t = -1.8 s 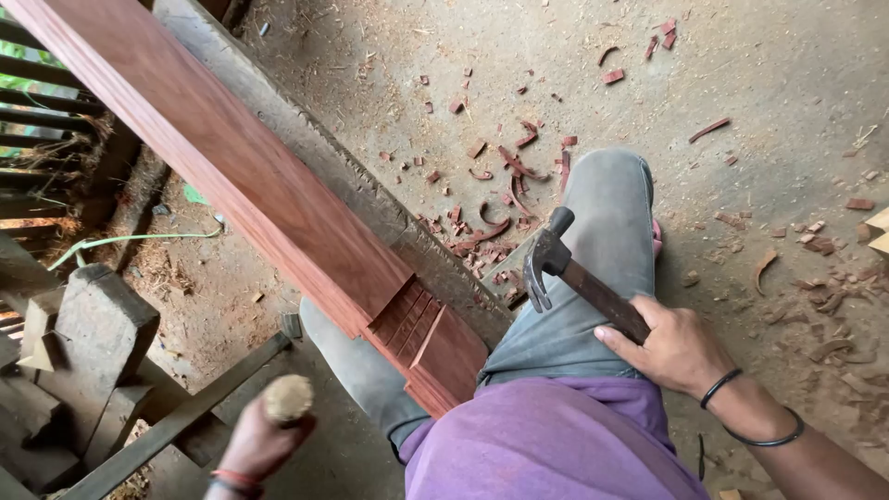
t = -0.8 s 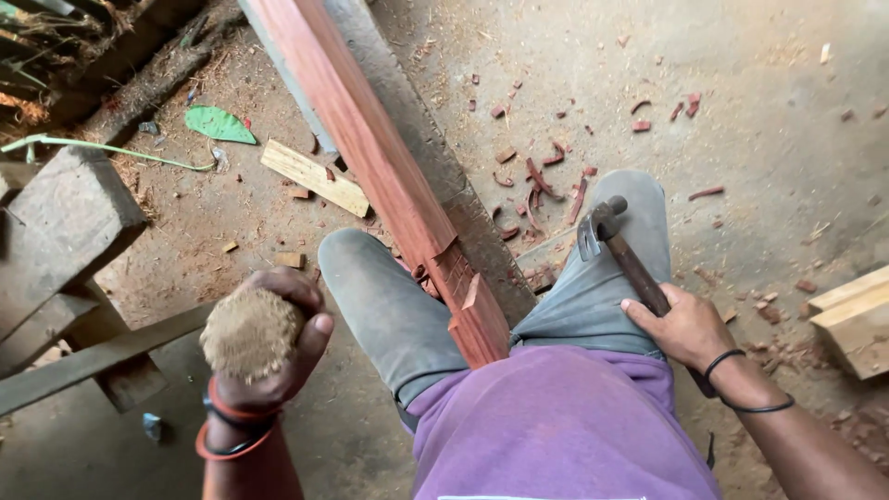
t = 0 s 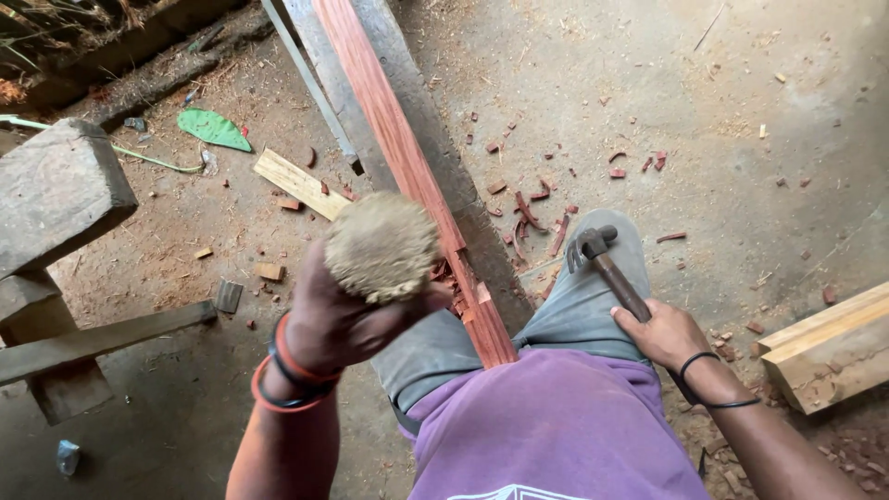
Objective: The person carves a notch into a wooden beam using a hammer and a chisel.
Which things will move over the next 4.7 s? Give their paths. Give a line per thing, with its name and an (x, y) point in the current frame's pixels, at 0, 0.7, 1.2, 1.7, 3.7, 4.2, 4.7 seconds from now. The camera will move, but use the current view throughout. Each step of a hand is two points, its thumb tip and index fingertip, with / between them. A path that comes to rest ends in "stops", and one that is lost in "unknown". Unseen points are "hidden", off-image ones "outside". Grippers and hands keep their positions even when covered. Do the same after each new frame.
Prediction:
claw hammer with dark handle: (615, 281) (625, 291) (619, 277) (615, 274) (756, 223) (716, 235) (684, 246)
chisel with frayed wooden handle: (358, 261) (593, 228) (594, 211) (582, 208) (550, 223) (538, 233) (527, 225)
left hand: (442, 291)/(422, 248) (614, 266)/(627, 213) (603, 241)/(618, 189) (595, 234)/(607, 182) (563, 251)/(582, 199) (553, 260)/(577, 215) (535, 259)/(569, 223)
right hand: (615, 312)/(638, 327) (607, 301)/(628, 305) (603, 289)/(629, 298) (601, 288)/(625, 296) (779, 312)/(785, 303) (744, 304)/(762, 291) (729, 308)/(753, 271)

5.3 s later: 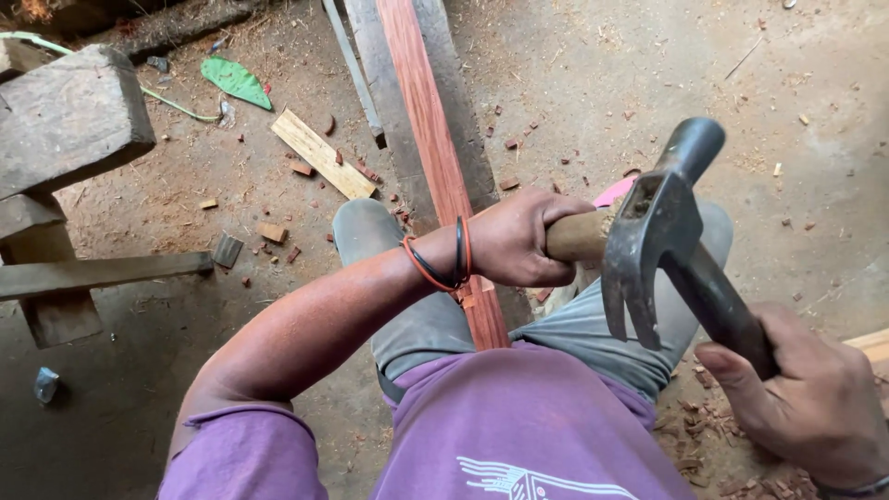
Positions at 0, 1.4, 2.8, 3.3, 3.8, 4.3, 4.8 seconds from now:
claw hammer with dark handle: (690, 271) (794, 284) (782, 273) (799, 286) (828, 321) (826, 298) (819, 301)
chisel with frayed wooden handle: (561, 239) (586, 245) (581, 244) (578, 246) (578, 254) stops
left hand: (565, 273)/(602, 247) (582, 280)/(614, 250) (583, 278)/(613, 247) (580, 283)/(614, 244) (577, 288)/(606, 254) stops
right hand: (705, 352)/(736, 335) (764, 377)/(759, 359) (760, 364)/(753, 347) (780, 379)/(769, 378) (798, 386)/(795, 388) (796, 388)/(785, 406) (774, 387)/(764, 372)

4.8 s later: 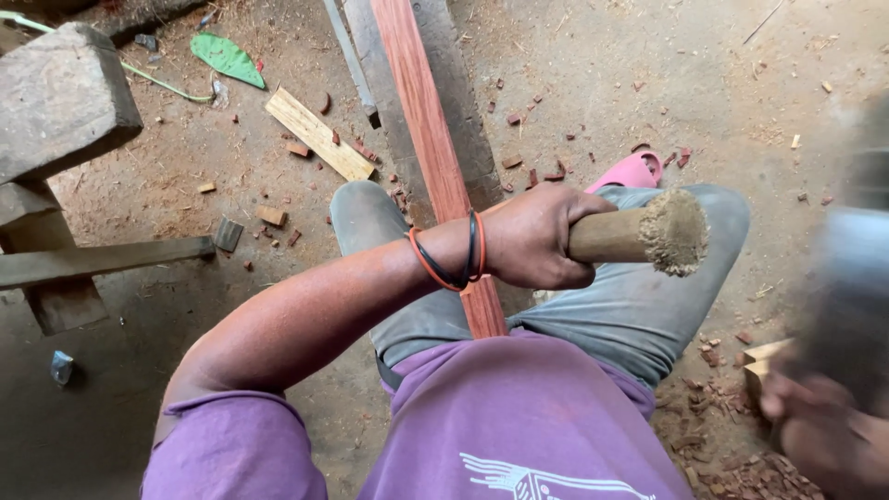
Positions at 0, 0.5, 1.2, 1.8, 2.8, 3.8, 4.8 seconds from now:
claw hammer with dark handle: (850, 285) (860, 298) (721, 300) (633, 290) (833, 272) (878, 382) (864, 388)
chisel with frayed wooden handle: (585, 237) (575, 241) (567, 243) (541, 243) (585, 232) (576, 223) (567, 228)
left hand: (582, 274)/(612, 241) (574, 274)/(609, 245) (566, 277)/(613, 248) (552, 273)/(581, 244) (579, 268)/(612, 234) (571, 261)/(611, 241) (565, 264)/(602, 240)
right hand: (795, 376)/(785, 358) (783, 377)/(780, 360) (728, 374)/(754, 356) (658, 357)/(688, 337) (780, 374)/(765, 356) (763, 392)/(777, 361) (764, 386)/(766, 359)

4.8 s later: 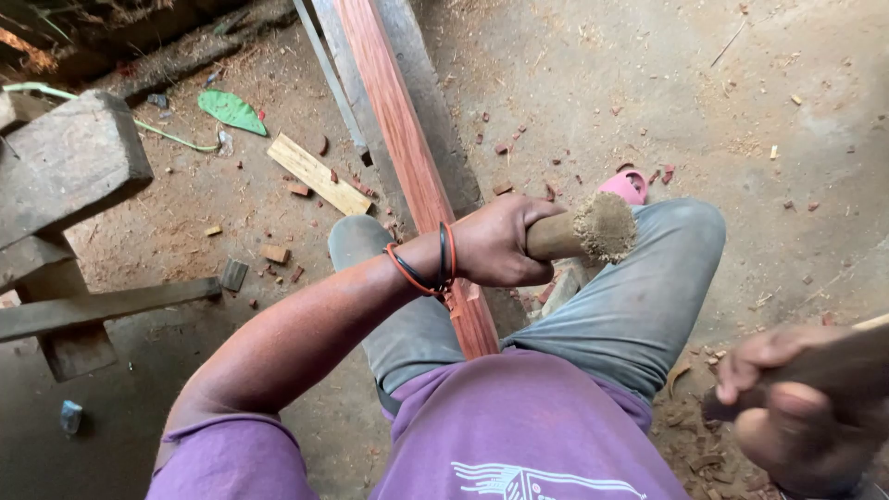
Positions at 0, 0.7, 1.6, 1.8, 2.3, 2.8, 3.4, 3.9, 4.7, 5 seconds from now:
claw hammer with dark handle: (827, 365) (649, 289) (622, 286) (846, 353) (677, 267) (765, 289) (842, 372) (673, 314) (619, 314) (707, 312)
chisel with frayed wooden handle: (542, 239) (529, 249) (517, 249) (522, 245) (541, 241) (550, 271) (547, 269) (542, 269) (528, 270) (529, 267)
left hand: (543, 273)/(576, 248) (534, 278)/(559, 261) (528, 280)/(546, 260) (529, 275)/(540, 261) (559, 273)/(569, 256) (559, 302)/(587, 272) (554, 301)/(589, 268) (548, 303)/(575, 280) (538, 303)/(547, 286) (532, 299)/(553, 280)
right hand: (736, 372)/(738, 348) (663, 368)/(685, 354) (653, 366)/(672, 349) (681, 367)/(692, 338) (687, 356)/(694, 337) (744, 378)/(741, 339) (799, 372)/(740, 367) (708, 377)/(686, 364) (642, 391)/(667, 373) (713, 397)/(712, 351)

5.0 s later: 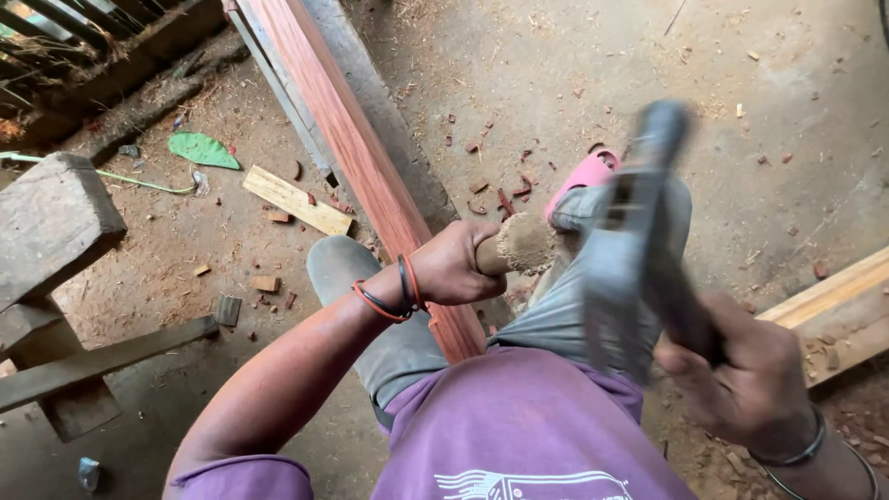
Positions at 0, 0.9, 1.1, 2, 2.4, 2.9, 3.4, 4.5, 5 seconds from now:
claw hammer with dark handle: (653, 271) (573, 265) (630, 253) (602, 264) (638, 266) (594, 270) (568, 267) (719, 274) (798, 297)
left hand: (498, 286)/(516, 264) (512, 273)/(520, 249) (514, 274)/(534, 246) (505, 273)/(522, 249) (508, 282)/(532, 247) (503, 279)/(519, 255) (502, 278)/(519, 249) (506, 276)/(527, 252) (499, 277)/(517, 255)
right hand: (665, 354)/(667, 307) (605, 331)/(622, 320) (647, 329)/(656, 318) (627, 330)/(648, 319) (649, 341)/(659, 314) (621, 341)/(648, 324) (600, 336)/(630, 323) (688, 353)/(685, 329) (695, 359)/(683, 332)

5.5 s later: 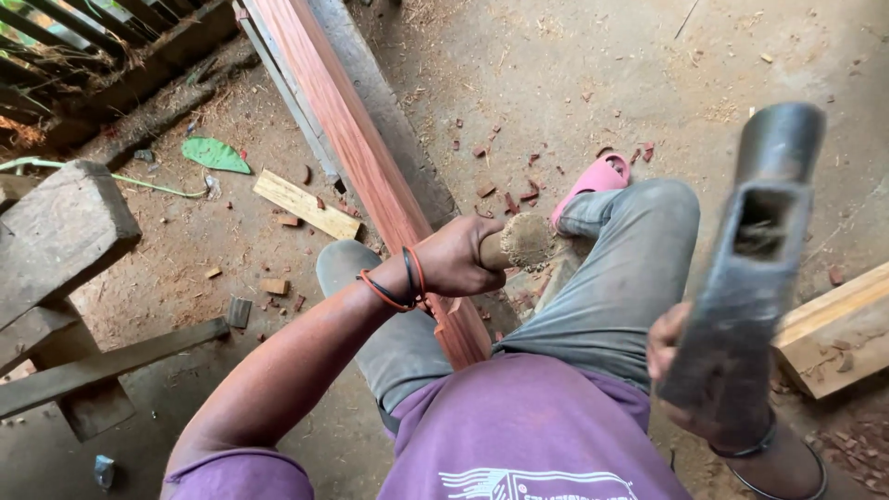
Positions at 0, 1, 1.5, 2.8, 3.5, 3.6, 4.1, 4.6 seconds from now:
claw hammer with dark handle: (739, 285) (696, 260) (657, 278) (811, 316) (565, 279) (579, 272) (572, 273) (663, 260)
chisel with frayed wooden handle: (493, 251) (501, 252) (501, 254) (506, 256) (487, 256) (485, 256) (478, 254) (410, 211)
left hand: (500, 279)/(517, 257) (510, 280)/(526, 256) (506, 281)/(525, 257) (508, 280)/(523, 257) (502, 285)/(516, 259) (497, 285)/(517, 255) (482, 285)/(494, 259) (464, 233)/(436, 226)
right hand: (626, 334)/(633, 314) (683, 340)/(684, 296) (670, 353)/(667, 332) (710, 373)/(708, 332) (586, 336)/(601, 319) (600, 337)/(616, 332) (590, 330)/(612, 321) (646, 305)/(664, 308)

